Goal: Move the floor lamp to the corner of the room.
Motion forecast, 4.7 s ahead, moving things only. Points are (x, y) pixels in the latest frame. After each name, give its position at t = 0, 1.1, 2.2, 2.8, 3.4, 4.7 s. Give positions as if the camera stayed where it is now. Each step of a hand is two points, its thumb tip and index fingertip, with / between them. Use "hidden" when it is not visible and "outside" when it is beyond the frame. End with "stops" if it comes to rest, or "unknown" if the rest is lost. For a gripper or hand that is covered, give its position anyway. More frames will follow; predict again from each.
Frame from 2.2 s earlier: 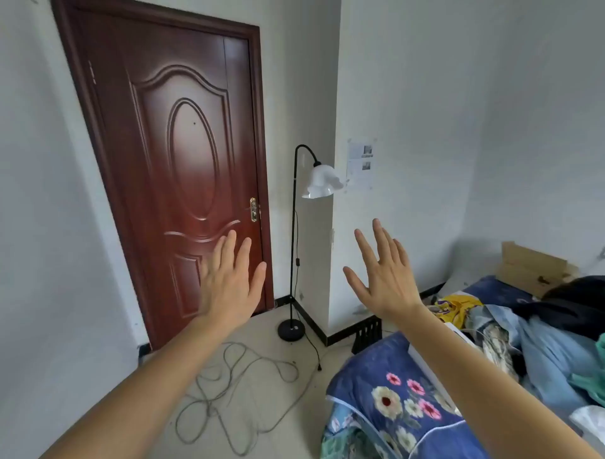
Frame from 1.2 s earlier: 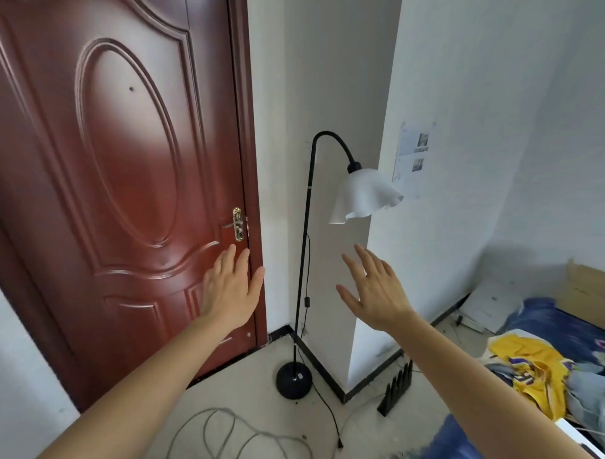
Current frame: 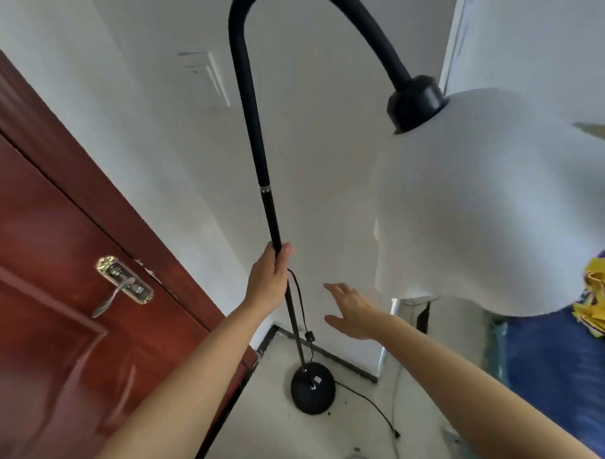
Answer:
black floor lamp with white shade: (278, 246) (296, 254) (510, 258) outside hidden hidden
black power cord with switch and plug: (312, 352) (295, 348) (368, 395) outside outside hidden
left hand: (286, 246)/(293, 252) (237, 232)/(237, 254) (430, 300)/(384, 353) unknown
right hand: (324, 318)/(326, 284) (263, 307)/(261, 309) (342, 360)/(348, 383) outside unknown

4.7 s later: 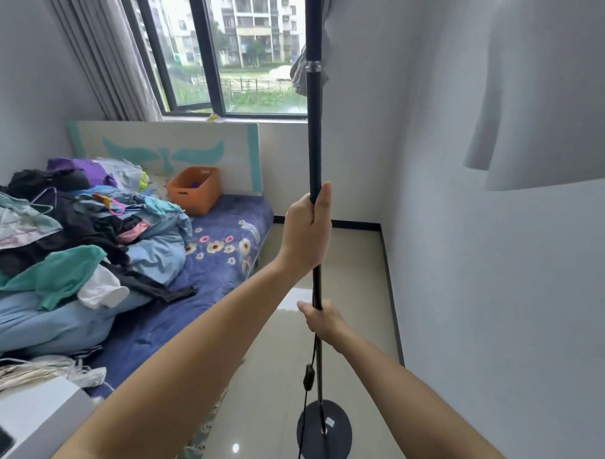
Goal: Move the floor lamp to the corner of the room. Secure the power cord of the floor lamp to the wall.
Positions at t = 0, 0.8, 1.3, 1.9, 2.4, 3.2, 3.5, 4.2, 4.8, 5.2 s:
black floor lamp with white shade: (316, 199) (325, 152) (343, 125) (344, 109) (362, 112) (366, 122) (370, 121) (367, 119) (362, 127) (363, 126)
black power cord with switch and plug: (307, 390) (288, 239) (326, 199) (322, 165) (344, 156) (349, 154) (350, 151) (348, 145) (345, 155) (345, 155)
left hand: (327, 183)/(319, 221) (319, 134)/(312, 153) (346, 108)/(338, 122) (341, 94)/(336, 107) (363, 98)/(358, 112) (368, 111)/(363, 119) (370, 112)/(366, 119) (368, 118)/(366, 124) (360, 128)/(363, 128) (350, 139)/(352, 137)
right hand: (299, 304)/(314, 315) (298, 206)/(303, 221) (321, 174)/(322, 185) (330, 148)/(328, 156) (347, 141)/(348, 148) (357, 140)/(356, 143) (359, 139)/(359, 140) (357, 146)/(364, 147) (359, 150)/(366, 150) (354, 155)/(360, 155)

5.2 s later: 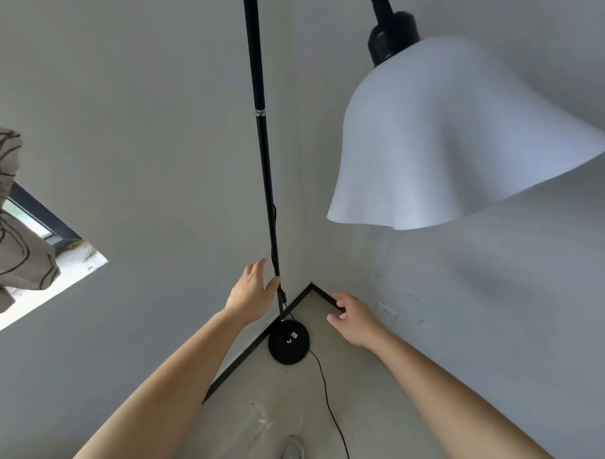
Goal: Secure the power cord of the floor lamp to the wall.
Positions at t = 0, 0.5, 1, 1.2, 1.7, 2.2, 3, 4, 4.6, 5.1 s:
black floor lamp with white shade: (271, 216) (271, 216) (271, 216) (271, 216) (271, 216) (285, 208) (280, 311) stops
black power cord with switch and plug: (289, 314) (289, 314) (255, 272) (251, 277) (297, 261) (329, 313) (312, 312) (353, 291) (414, 292) (371, 291)
left hand: (276, 275)/(262, 257) (271, 254)/(274, 248) (259, 241)/(264, 238) (265, 233)/(266, 232) (283, 242)/(282, 227) (277, 236)/(276, 235) (308, 283)/(306, 298) (337, 274)/(342, 286) (382, 273)/(386, 280) (380, 301)/(383, 301)
right hand: (329, 314)/(332, 293) (282, 292)/(290, 270) (291, 261)/(293, 248) (286, 239)/(292, 230) (309, 244)/(307, 252) (332, 306)/(332, 316) (308, 317)/(305, 326) (363, 306)/(377, 328) (452, 349)/(441, 351) (400, 328)/(390, 330)

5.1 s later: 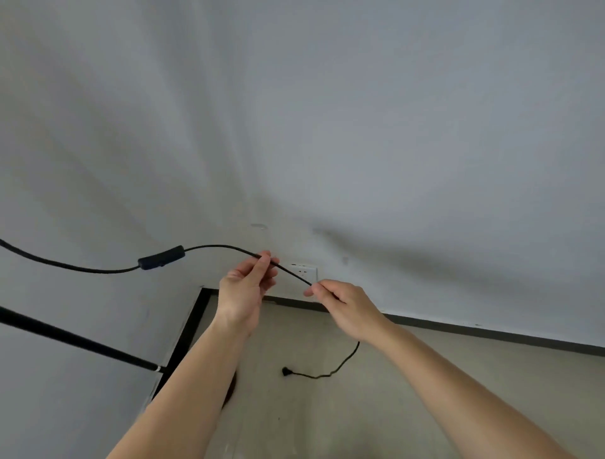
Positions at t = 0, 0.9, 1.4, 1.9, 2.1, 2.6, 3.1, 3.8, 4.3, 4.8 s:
black power cord with switch and plug: (241, 250) (236, 254) (226, 251) (219, 248) (220, 253) (219, 252) (218, 256) (239, 260) stops
left hand: (266, 258)/(271, 257) (251, 252)/(255, 254) (247, 241)/(250, 243) (236, 233)/(239, 237) (240, 234)/(245, 238) (240, 227)/(242, 229) (235, 237)/(237, 240) (258, 236)/(269, 244) (290, 237)/(292, 238) (302, 235)/(305, 237)
right hand: (316, 284)/(304, 296) (296, 272)/(289, 279) (290, 259)/(285, 261) (284, 251)/(281, 255) (287, 245)/(284, 249) (262, 228)/(261, 228) (265, 230)/(267, 229) (315, 255)/(316, 262) (321, 251)/(320, 256) (321, 227)/(318, 228)

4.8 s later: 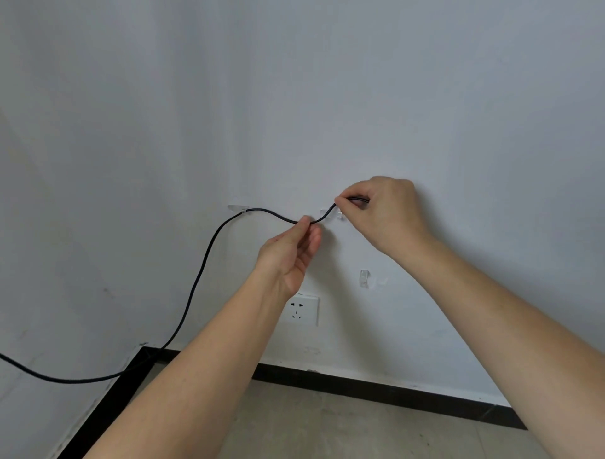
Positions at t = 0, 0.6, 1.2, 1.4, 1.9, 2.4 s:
black power cord with switch and plug: (208, 252) (216, 255) (215, 259) (218, 258) (211, 264) (204, 270)
left hand: (311, 219)/(315, 223) (320, 215)/(320, 217) (359, 265)/(360, 263) (363, 264)/(361, 266) (359, 269)/(358, 272) (314, 336)/(305, 301)
right hand: (343, 196)/(338, 200) (363, 262)/(361, 255) (367, 290)/(372, 298) (372, 295)/(371, 295) (368, 295)/(368, 297) (355, 309)/(353, 300)

